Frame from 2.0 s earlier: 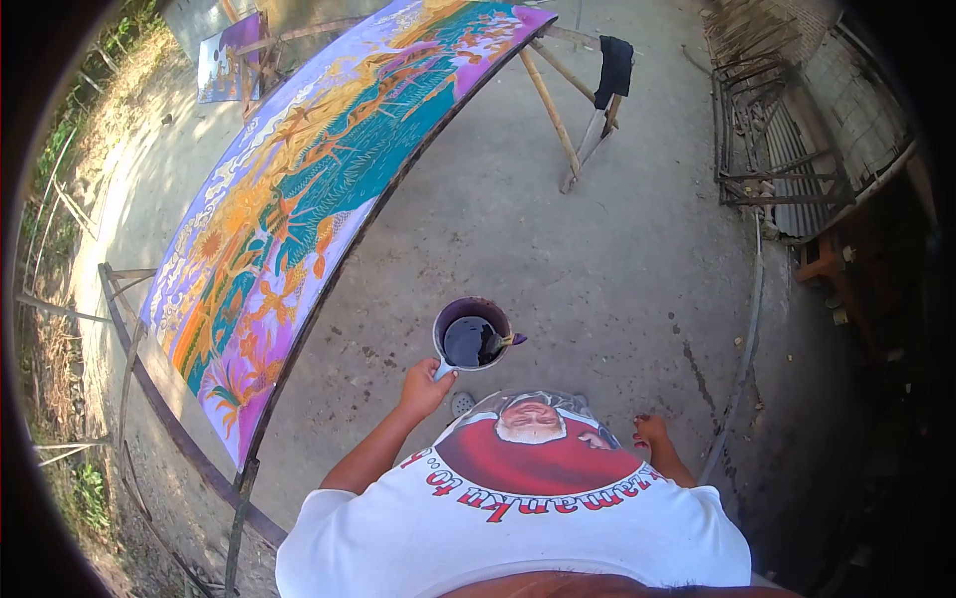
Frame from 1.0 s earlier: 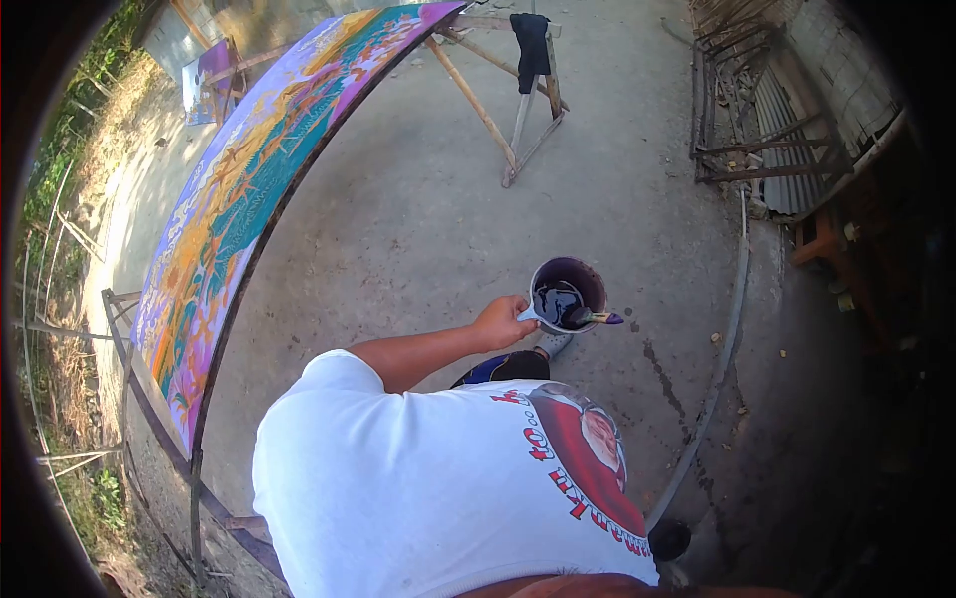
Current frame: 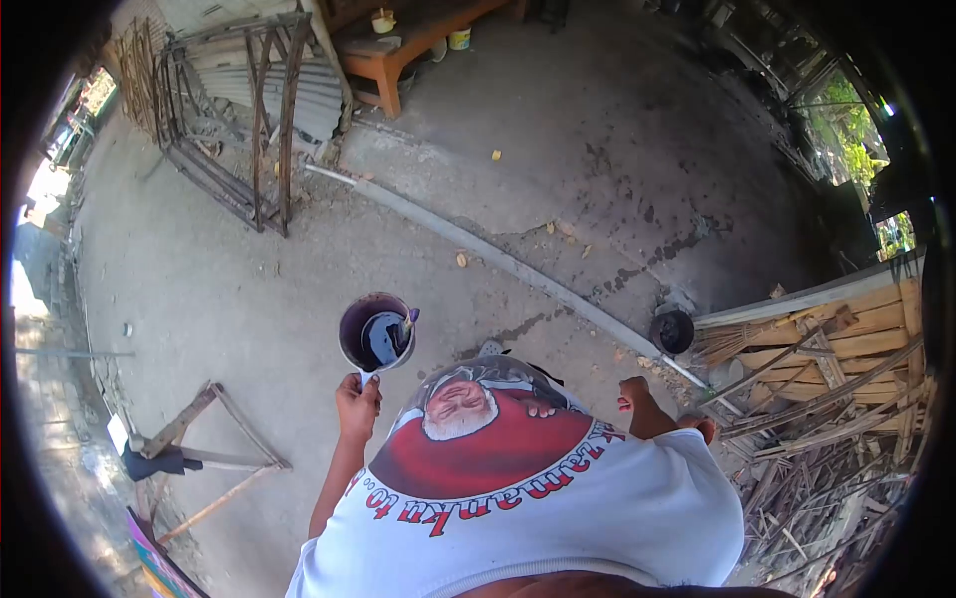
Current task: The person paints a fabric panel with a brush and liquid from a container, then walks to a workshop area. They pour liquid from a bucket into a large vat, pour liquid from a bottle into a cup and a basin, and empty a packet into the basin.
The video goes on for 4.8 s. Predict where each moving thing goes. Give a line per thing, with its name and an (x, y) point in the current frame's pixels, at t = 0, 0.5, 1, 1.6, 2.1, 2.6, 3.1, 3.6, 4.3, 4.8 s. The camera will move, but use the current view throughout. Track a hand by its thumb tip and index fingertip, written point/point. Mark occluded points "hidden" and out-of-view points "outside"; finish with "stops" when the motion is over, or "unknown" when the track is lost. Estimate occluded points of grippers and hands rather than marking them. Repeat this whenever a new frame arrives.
purple-stained plastic dye dipper with brush: (376, 333) (393, 185) (440, 91) (494, 24) outside outside outside outside outside outside
left hand: (374, 373)/(372, 380) (384, 206)/(380, 213) (426, 96)/(422, 99) (486, 22)/(483, 25) outside outside outside outside outside outside
right hand: (616, 380)/(611, 384) (541, 201)/(540, 203) (597, 267)/(595, 273) (595, 50)/(594, 52) (601, 99)/(601, 103) (611, 67)/(611, 73) outside/(565, 1) (594, 22)/(594, 25) outside outside

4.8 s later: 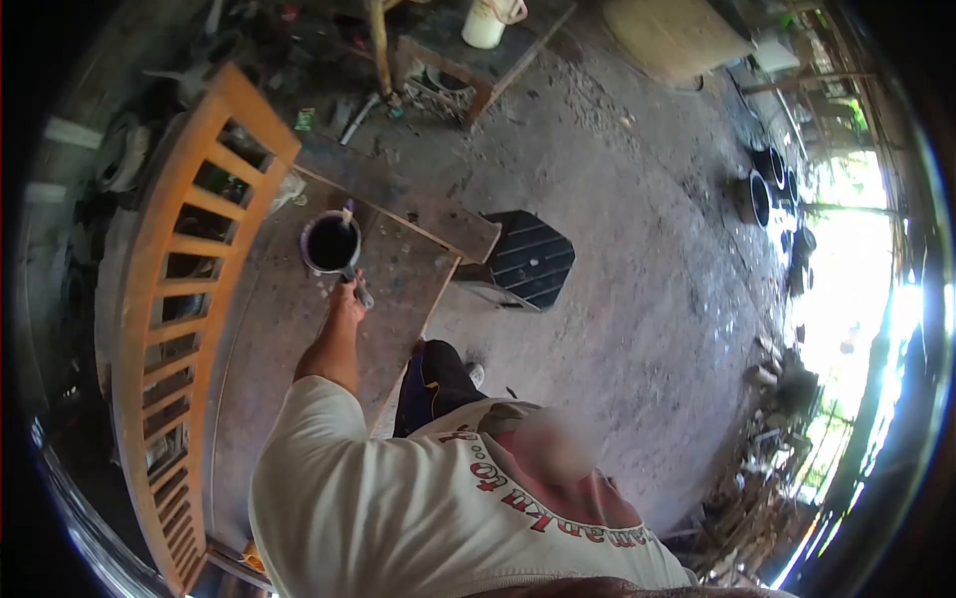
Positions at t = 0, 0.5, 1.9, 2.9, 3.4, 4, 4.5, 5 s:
purple-stained plastic dye dipper with brush: (330, 244) (330, 222) stops
left hand: (353, 272)/(354, 264) (344, 237)/(336, 244) (877, 444)/(879, 444) (896, 321)/(898, 311) (894, 226)/(895, 220) (875, 142)/(874, 134) (860, 94)/(858, 84) outside
right hand: (584, 470)/(580, 476) (605, 432)/(601, 429) (675, 409)/(668, 409) (731, 232)/(728, 233) (712, 206)/(709, 208) (703, 137)/(702, 141) (656, 83)/(656, 87) (628, 65)/(630, 66)

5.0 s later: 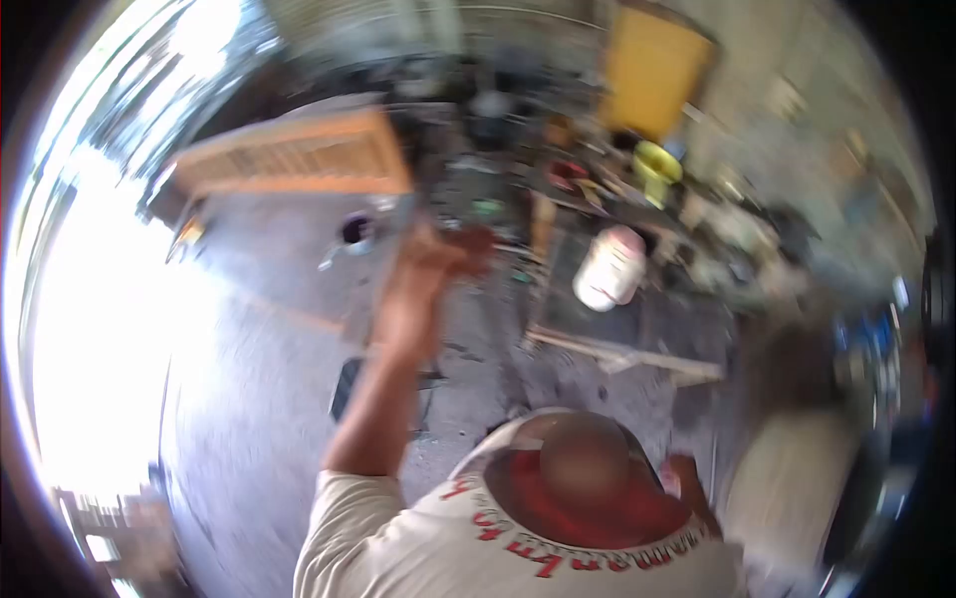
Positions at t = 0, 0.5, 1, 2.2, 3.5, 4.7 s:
left hand: (458, 271)/(473, 264) (433, 452)/(436, 458) (512, 464)/(512, 467) (452, 422)/(454, 425) (523, 372)/(541, 383) (539, 404)/(550, 432)
right hand: (658, 460)/(658, 462) (657, 351)/(655, 352) (644, 312)/(649, 318) (679, 390)/(677, 392) (667, 345)/(665, 348) (668, 468)/(665, 471)

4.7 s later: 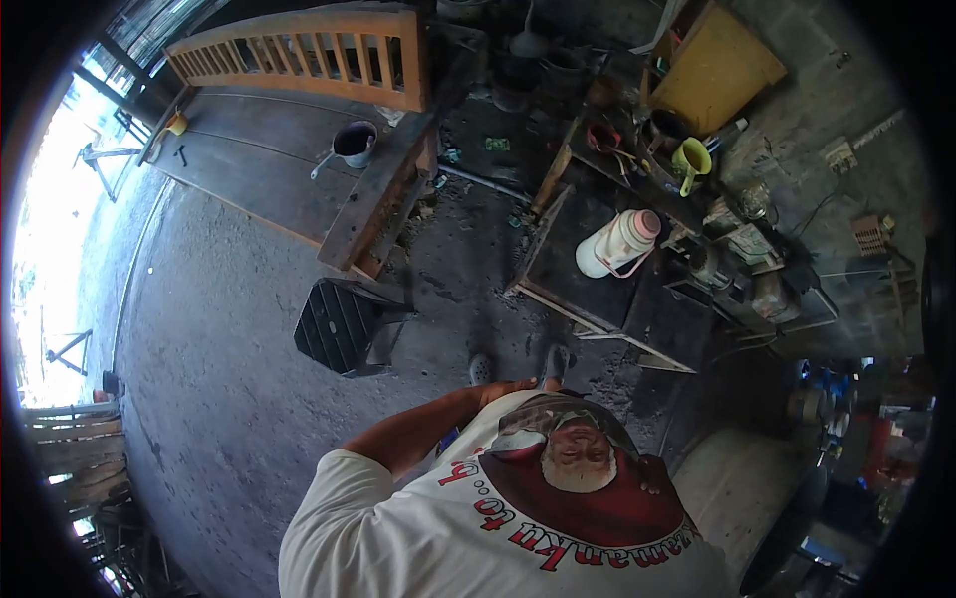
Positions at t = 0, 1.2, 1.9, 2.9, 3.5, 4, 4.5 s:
left hand: (533, 372)/(538, 404) (562, 437)/(561, 454) (598, 435)/(585, 451) (621, 465)/(600, 475) (651, 552)/(631, 556) (692, 533)/(681, 532) outside
right hand: (635, 456)/(632, 459) (603, 555)/(600, 557) (577, 557)/(579, 550) (504, 573)/(501, 569) outside/(496, 597) outside outside

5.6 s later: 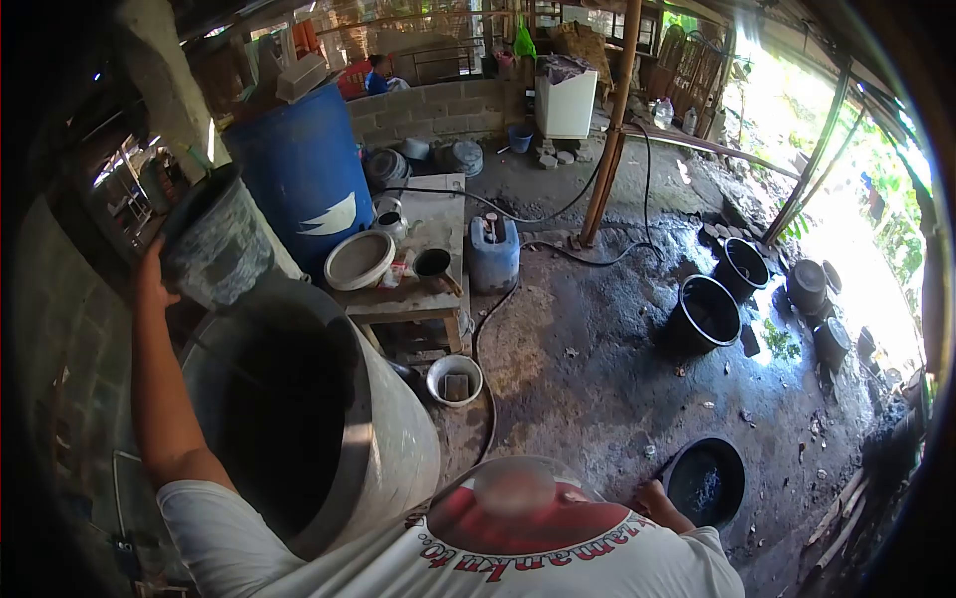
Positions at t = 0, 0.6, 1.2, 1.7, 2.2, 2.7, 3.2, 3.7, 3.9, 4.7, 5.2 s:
black bucket with green handle grip: (215, 239) (236, 182) (257, 209) (298, 230) (318, 209) (335, 207) (376, 221) (387, 236) stops
left hand: (157, 227)/(159, 247) (210, 231)/(179, 230) (244, 257)/(206, 247) (297, 272)/(265, 271) (321, 245)/(288, 241) (352, 223)/(322, 217) (383, 236)/(362, 231) (398, 242)/(390, 247) (399, 242)/(393, 248) stops
right hand: (634, 498)/(634, 499) (611, 369)/(612, 371) (558, 310)/(556, 314) (558, 319)/(558, 321) (510, 272)/(511, 272) (377, 176)/(380, 179) (419, 197)/(427, 204) (440, 231)/(429, 221) (443, 232)/(434, 226) stops

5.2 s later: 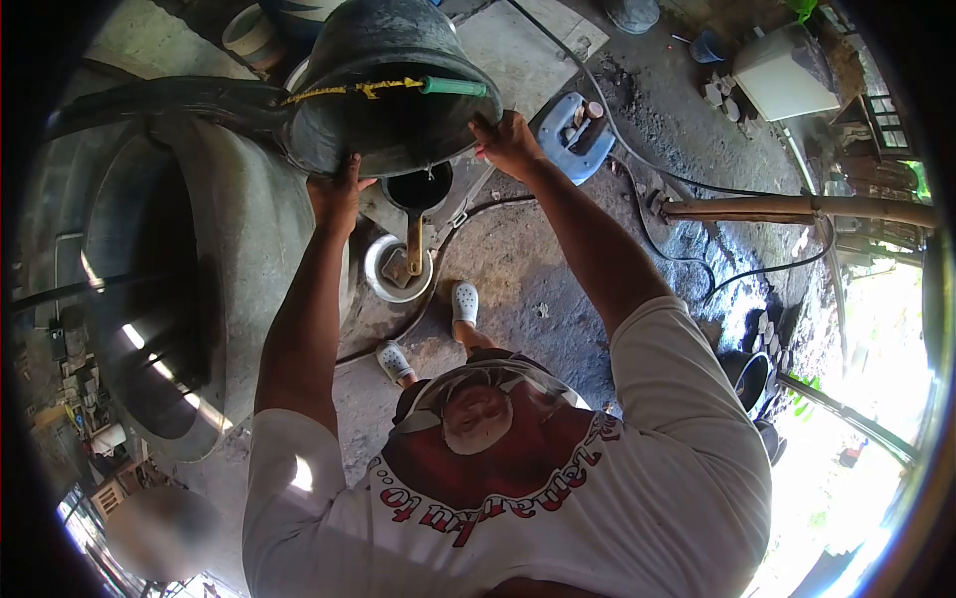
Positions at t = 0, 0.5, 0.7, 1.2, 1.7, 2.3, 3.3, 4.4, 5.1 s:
black bucket with green handle grip: (391, 90) (380, 89) (370, 93) (240, 147) (39, 247) (37, 266) (38, 243) stops
left hand: (357, 150)/(358, 150) (349, 149)/(347, 148) (342, 152)/(341, 155) (282, 238)/(259, 215) (61, 343)/(59, 324) unknown
right hand: (470, 143)/(465, 123) (462, 142)/(457, 116) (463, 138)/(453, 114) (410, 120)/(408, 116) (531, 237)/(536, 228) (568, 310)/(568, 309) (545, 323)/(549, 317) (525, 310)/(524, 311) (530, 351)/(531, 352)

